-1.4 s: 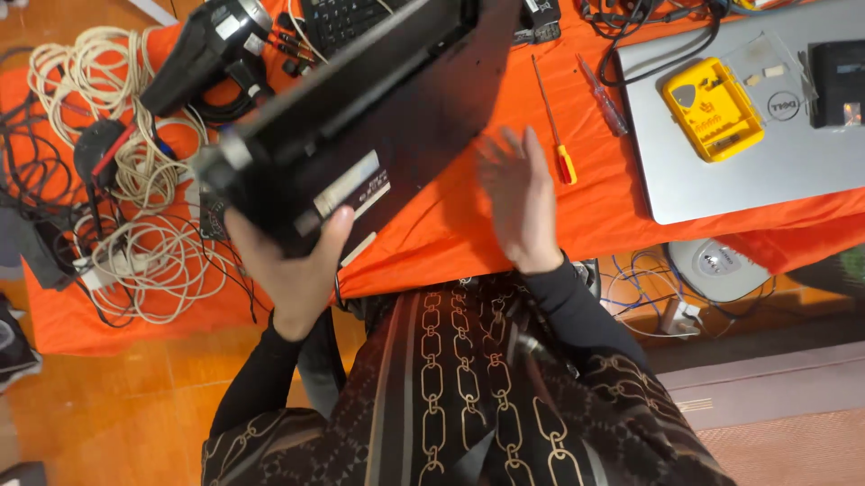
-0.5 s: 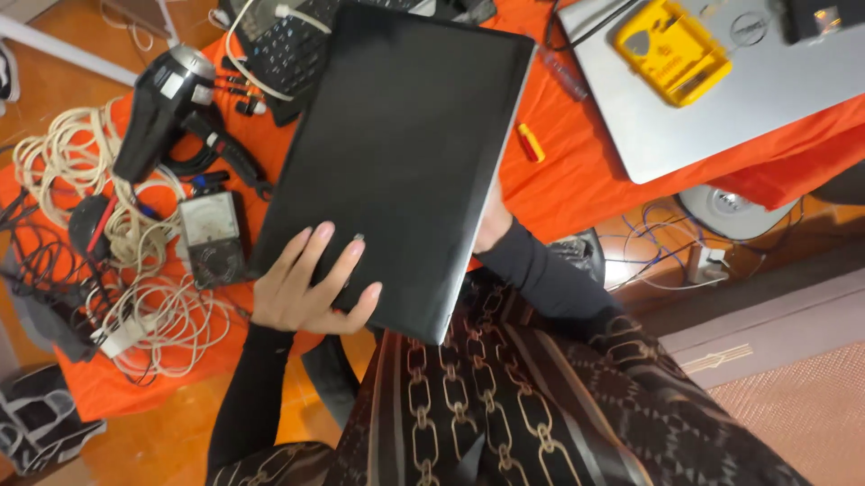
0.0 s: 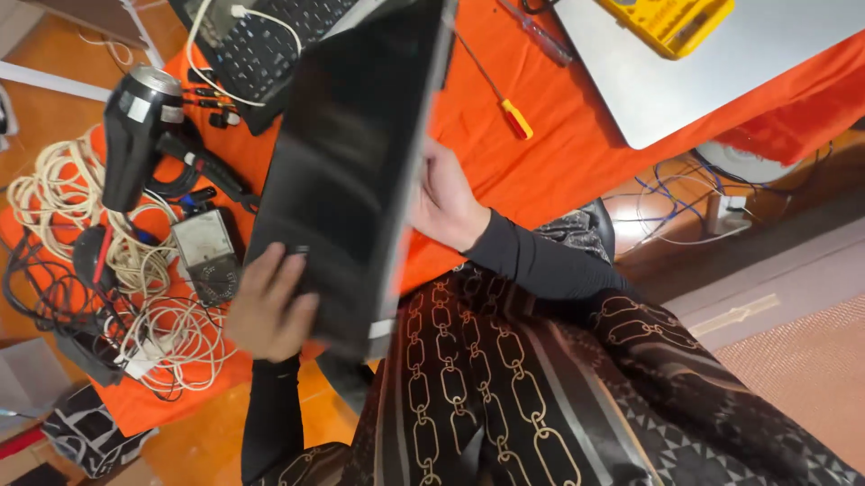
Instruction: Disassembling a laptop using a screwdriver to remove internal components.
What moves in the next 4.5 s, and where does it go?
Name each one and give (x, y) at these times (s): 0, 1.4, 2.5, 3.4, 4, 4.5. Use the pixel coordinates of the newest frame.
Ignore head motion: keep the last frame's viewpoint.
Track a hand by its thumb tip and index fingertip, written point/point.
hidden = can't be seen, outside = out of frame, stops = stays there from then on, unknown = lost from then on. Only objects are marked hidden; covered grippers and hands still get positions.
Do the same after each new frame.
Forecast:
black Samsung laptop: (351, 175) (349, 162) (355, 142) (340, 146) (344, 162) (352, 154)
left hand: (317, 276)/(308, 273) (238, 205)/(270, 187) (248, 196)/(276, 174) (247, 205)/(264, 183) (242, 217)/(264, 201) (245, 216)/(263, 187)
right hand: (409, 133)/(398, 147) (463, 107)/(509, 136) (582, 25)/(574, 38) outside outside outside

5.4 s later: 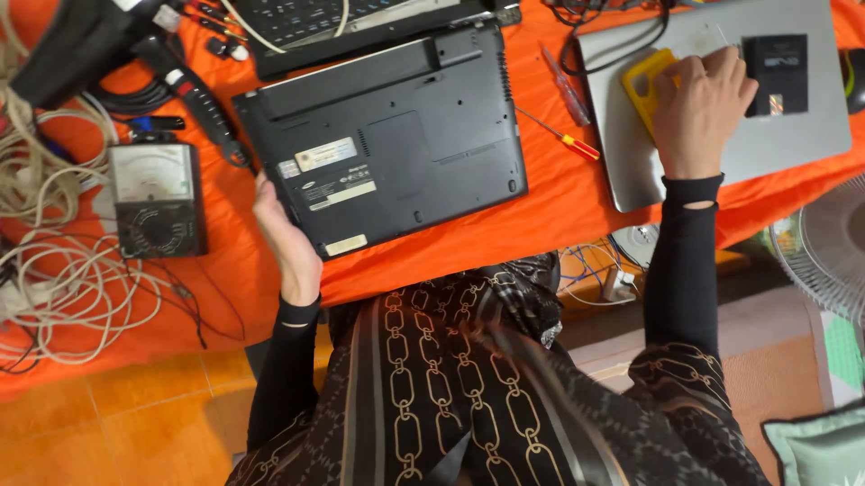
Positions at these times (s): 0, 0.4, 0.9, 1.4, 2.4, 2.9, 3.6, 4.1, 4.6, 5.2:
black Samsung laptop: (383, 142) (385, 148) (385, 145) (387, 135) (400, 158) (400, 148) stops
clear-handled tester screwdriver: (566, 86) (566, 86) (566, 86) (566, 86) (580, 98) (578, 126) (562, 181) (567, 185) (559, 184) (554, 184)
yellow and red screwdriver: (560, 136) (560, 136) (560, 136) (551, 80) (576, 114) stops
left hand: (259, 187)/(281, 153) (263, 189)/(282, 157) (268, 185)/(285, 152) (270, 181)/(284, 148) (318, 177)/(264, 160) (434, 199)/(381, 149) (479, 215)/(433, 173) (475, 213)/(435, 171) (471, 217)/(434, 174) (473, 220)/(435, 176)
right hand: (668, 91)/(674, 85) (673, 88)/(682, 93) (690, 83)/(683, 77) (563, 115)/(573, 116) (581, 122)/(594, 117) (590, 137)/(599, 128) (581, 190)/(588, 177) (574, 191)/(582, 179) (566, 189)/(572, 177) (564, 188)/(573, 179)

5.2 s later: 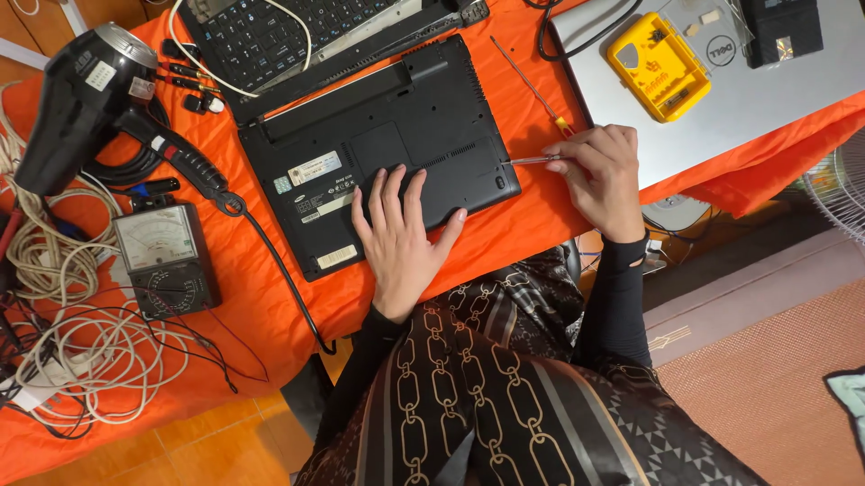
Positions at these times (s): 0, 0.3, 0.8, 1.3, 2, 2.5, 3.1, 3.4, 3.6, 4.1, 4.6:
clear-handled tester screwdriver: (538, 161) (541, 160) (542, 164) (539, 164) (542, 156) (537, 155) (542, 163) (538, 160) (536, 154) (545, 140) (473, 105)
left hand: (459, 209)/(416, 174) (460, 209)/(416, 175) (461, 210)/(417, 175) (455, 209)/(426, 175) (495, 154)/(491, 154) (505, 155)/(492, 151) (511, 159)/(499, 145) (516, 187)/(493, 150) (517, 185)/(505, 143) (518, 171)/(515, 171) (531, 190)/(534, 188)
right hand: (546, 163)/(552, 152) (548, 163)/(554, 153) (547, 169)/(552, 157) (549, 169)/(554, 157) (547, 162)/(549, 151) (543, 160)/(545, 148) (545, 166)/(546, 152) (543, 162)/(546, 150) (544, 158)/(547, 147) (565, 144)/(566, 124) (500, 103)/(488, 75)

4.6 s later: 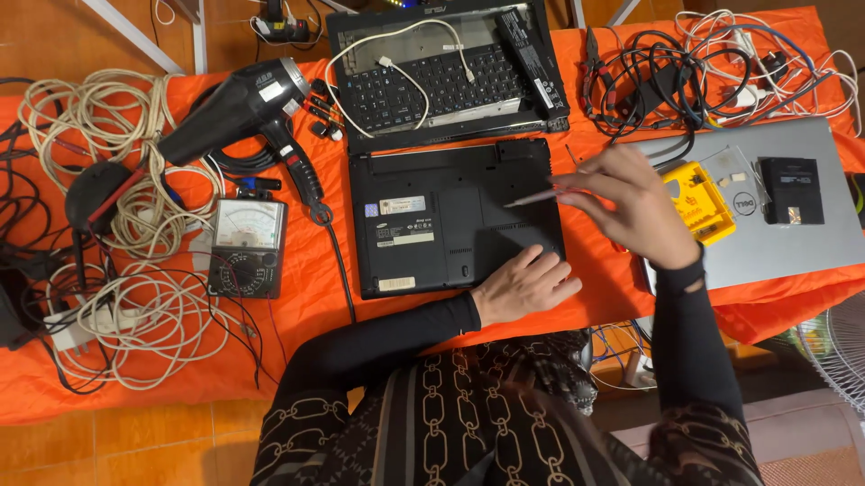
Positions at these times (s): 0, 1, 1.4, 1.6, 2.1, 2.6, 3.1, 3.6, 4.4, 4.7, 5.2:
clear-handled tester screwdriver: (541, 197) (506, 162) (526, 142) (542, 124) (562, 125) (543, 138) (528, 130) (529, 115) (544, 192) (531, 204) (510, 207)
left hand: (561, 280)/(565, 280) (544, 296)/(546, 295) (545, 285)/(547, 282) (548, 278)/(546, 273) (550, 273)/(556, 265) (547, 288)/(551, 284) (553, 278)/(553, 274) (538, 267)/(554, 258) (547, 278)/(557, 275) (545, 280)/(553, 279) (555, 280)/(563, 277)
right hand: (563, 201)/(560, 179) (514, 169)/(516, 155) (532, 151)/(529, 139) (551, 137)/(542, 133) (578, 133)/(562, 150) (559, 144)/(542, 154) (549, 139)/(532, 141) (551, 129)/(537, 144) (558, 196)/(560, 182) (547, 203)/(544, 191) (523, 204)/(514, 197)

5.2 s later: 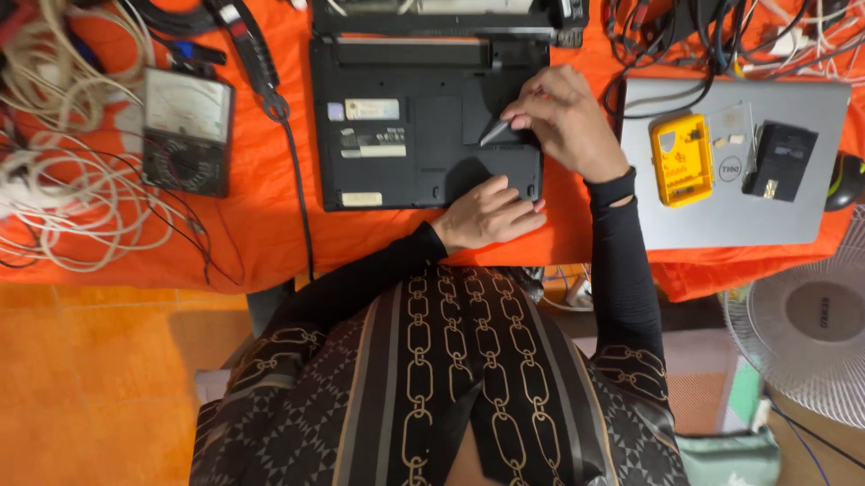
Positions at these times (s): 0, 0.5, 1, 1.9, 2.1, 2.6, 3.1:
clear-handled tester screwdriver: (499, 130) (491, 133) (487, 130) (488, 124) (494, 118) (559, 62) (575, 119)
left hand: (530, 214)/(538, 212) (537, 216)/(545, 211) (536, 213)/(536, 205) (532, 205)/(543, 198) (540, 200)/(539, 202) (541, 199)/(555, 174) (446, 51)/(439, 36)
right hand: (513, 128)/(506, 119) (500, 130)/(497, 120) (498, 126)/(494, 106) (501, 122)/(504, 106) (502, 125)/(499, 102) (562, 89)/(570, 78) (584, 142)/(590, 135)

